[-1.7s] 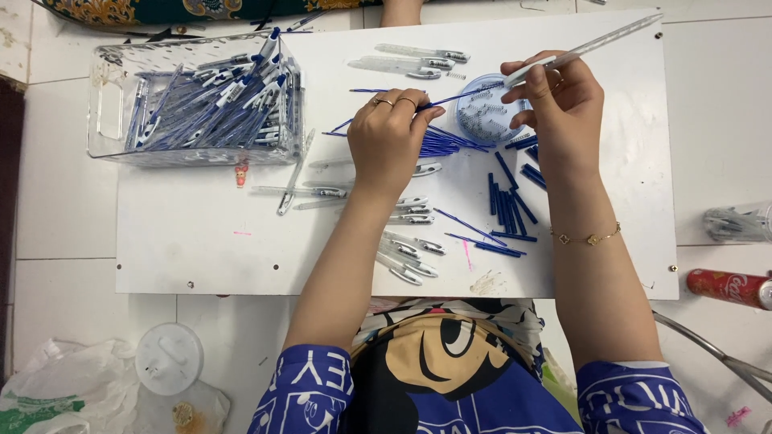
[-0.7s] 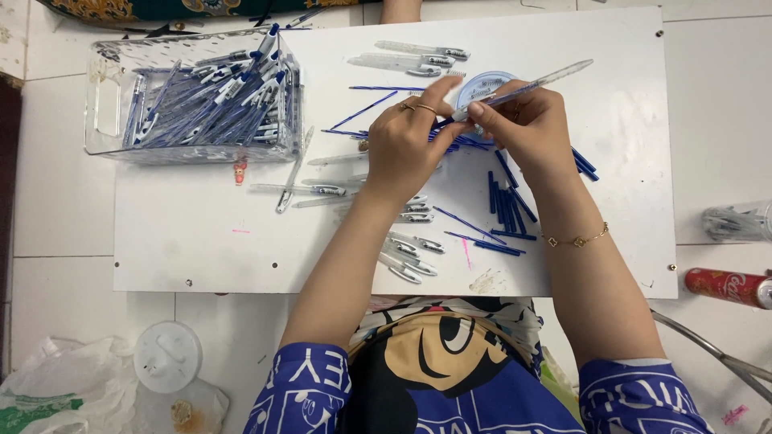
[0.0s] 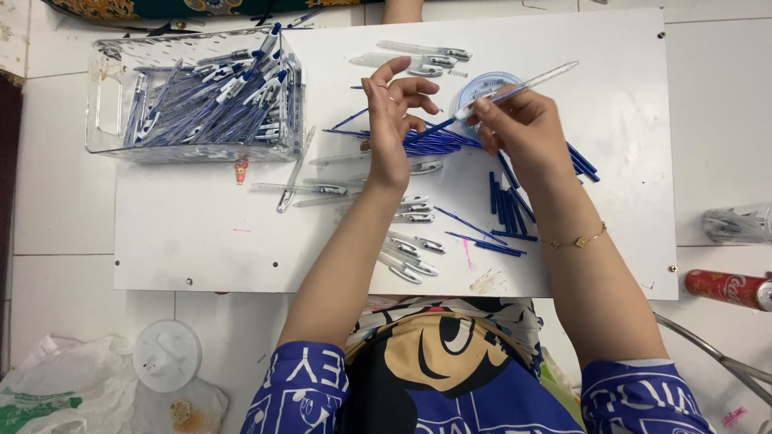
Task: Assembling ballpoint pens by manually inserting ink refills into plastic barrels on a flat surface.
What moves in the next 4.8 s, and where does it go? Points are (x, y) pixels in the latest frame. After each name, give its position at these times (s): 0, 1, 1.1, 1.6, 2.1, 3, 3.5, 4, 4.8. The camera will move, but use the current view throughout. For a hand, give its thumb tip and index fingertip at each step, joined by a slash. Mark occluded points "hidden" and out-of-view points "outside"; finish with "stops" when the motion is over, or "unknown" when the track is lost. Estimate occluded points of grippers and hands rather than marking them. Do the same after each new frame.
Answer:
clear pen barrel with white clip: (519, 88) (510, 72) (522, 68) (460, 61) (285, 47) (250, 74) hidden hidden hidden
blue ink refill: (504, 94) (507, 74) (522, 68) (460, 61) (283, 47) hidden hidden hidden hidden
blue ink refill: (356, 115) (356, 115) (356, 115) (356, 115) (356, 115) (356, 115) (383, 101) (389, 115) (411, 80)
left hand: (366, 87)/(410, 58) (454, 102)/(463, 103) (463, 104)/(463, 126) (480, 125)/(473, 127) (332, 57)/(342, 69) (329, 61)/(339, 64) (381, 113)/(370, 91) (368, 128)/(364, 100) (408, 100)/(402, 81)
right hand: (478, 104)/(477, 107) (477, 101)/(473, 119) (498, 86)/(488, 104) (494, 85)/(469, 104) (492, 86)/(471, 106) (492, 86)/(481, 103) (490, 118)/(490, 96) (491, 125)/(483, 110) (485, 128)/(479, 115)

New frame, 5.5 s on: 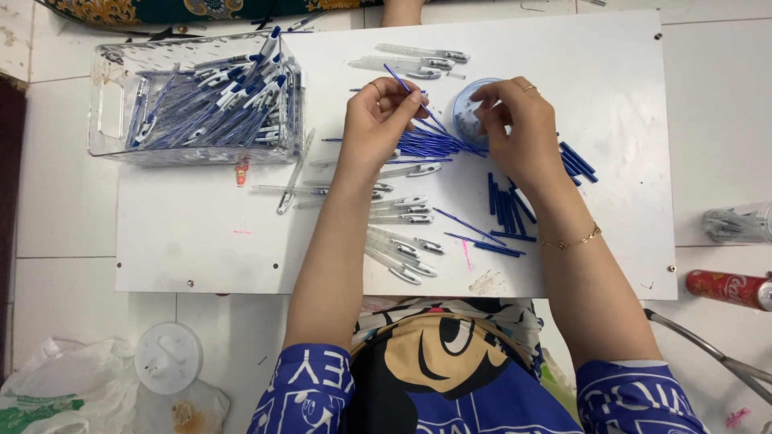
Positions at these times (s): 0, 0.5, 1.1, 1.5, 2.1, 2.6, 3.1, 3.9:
blue ink refill: (413, 94) (414, 94) (414, 95) (428, 102) (478, 61) (507, 83) (497, 86) (495, 93)
clear pen barrel with white clip: (398, 171) (398, 171) (398, 171) (398, 171) (398, 171) (420, 167) (427, 140) (424, 141)
left hand: (418, 98)/(415, 91) (419, 96)/(408, 85) (415, 93)/(403, 83) (438, 110)/(426, 94) (441, 155)/(437, 127) (421, 178)/(422, 163) (442, 142)/(436, 129) (444, 142)/(441, 125)
right hand: (482, 113)/(474, 102) (455, 129)/(453, 121) (454, 127)/(454, 119) (450, 130)/(453, 122) (482, 98)/(480, 93) (470, 109)/(475, 102) (463, 119)/(466, 113) (458, 123)/(462, 110)

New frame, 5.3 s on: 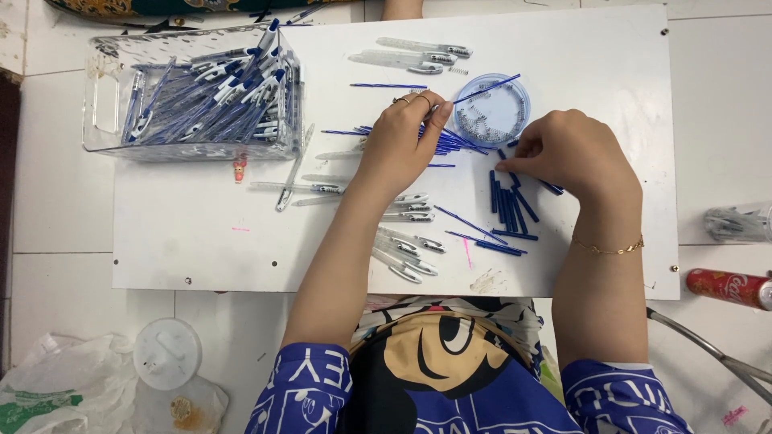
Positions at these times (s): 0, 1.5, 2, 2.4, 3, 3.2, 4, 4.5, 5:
blue ink refill: (482, 92) (468, 104) (472, 110) (471, 108) (466, 111) (463, 113) hidden hidden hidden
clear pen barrel with white clip: (429, 113) (392, 117) (393, 121) (391, 119) (388, 119) (390, 120) hidden hidden (473, 128)
dark blue pen plunger: hidden (524, 108) (521, 106) (516, 106) (507, 111) (500, 112) (487, 118) (484, 120) hidden
left hand: (449, 106)/(444, 110) (433, 108)/(435, 105) (438, 115)/(443, 111) (434, 113)/(438, 109) (435, 112)/(434, 103) (438, 119)/(438, 89) (445, 130)/(474, 75) (459, 126)/(478, 77) (461, 132)/(482, 85)
right hand: (518, 165)/(525, 160) (509, 113)/(507, 97) (508, 115)/(500, 101) (510, 113)/(499, 102) (503, 113)/(489, 108) (494, 112)/(485, 109) (478, 125)/(472, 113) (478, 132)/(470, 115) (463, 194)/(461, 105)

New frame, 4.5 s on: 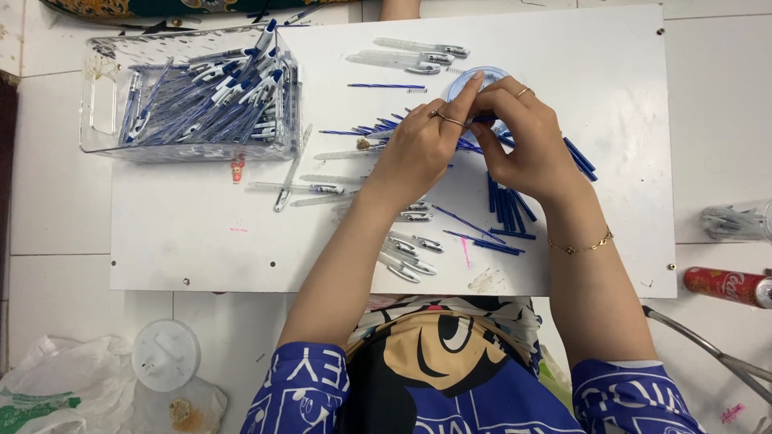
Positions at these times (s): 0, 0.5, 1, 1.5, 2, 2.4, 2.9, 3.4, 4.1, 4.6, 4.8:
left hand: (458, 124)/(476, 75) (460, 131)/(480, 84) (459, 127)/(482, 87) (436, 116)/(468, 75) (433, 121)/(462, 90) (427, 112)/(457, 83) (321, 61)/(345, 88) (282, 77)/(291, 62) (381, 76)/(387, 45) (428, 111)/(429, 85) (423, 111)/(427, 94)
right hand: (477, 131)/(468, 114) (462, 193)/(459, 104) (443, 185)/(457, 95) (473, 109)/(512, 68) (479, 99)/(503, 63) (478, 101)/(500, 62) (480, 105)/(489, 68) (482, 105)/(483, 77) (454, 126)/(453, 97) (465, 119)/(464, 112) (440, 106)/(457, 94)

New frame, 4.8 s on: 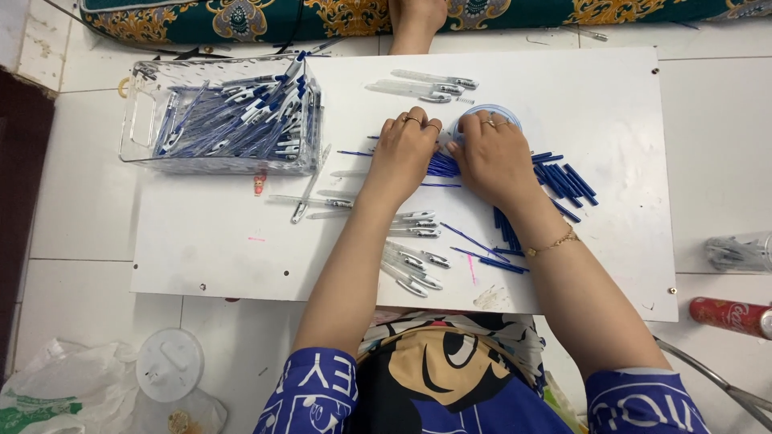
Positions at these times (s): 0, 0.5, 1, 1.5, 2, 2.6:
bunch of blue ink refills: (440, 165) (452, 160) (461, 145) (460, 131) (430, 136) (437, 132)
left hand: (433, 143)/(437, 128) (439, 151)/(438, 137) (436, 168)/(441, 148) (427, 149)/(429, 141) (422, 146)/(423, 136) (408, 133)/(410, 129)
right hand: (449, 138)/(465, 129) (464, 128)/(484, 152) (498, 88)/(502, 122) (544, 81)/(521, 118) (562, 68)/(520, 101) (471, 147)/(465, 135)

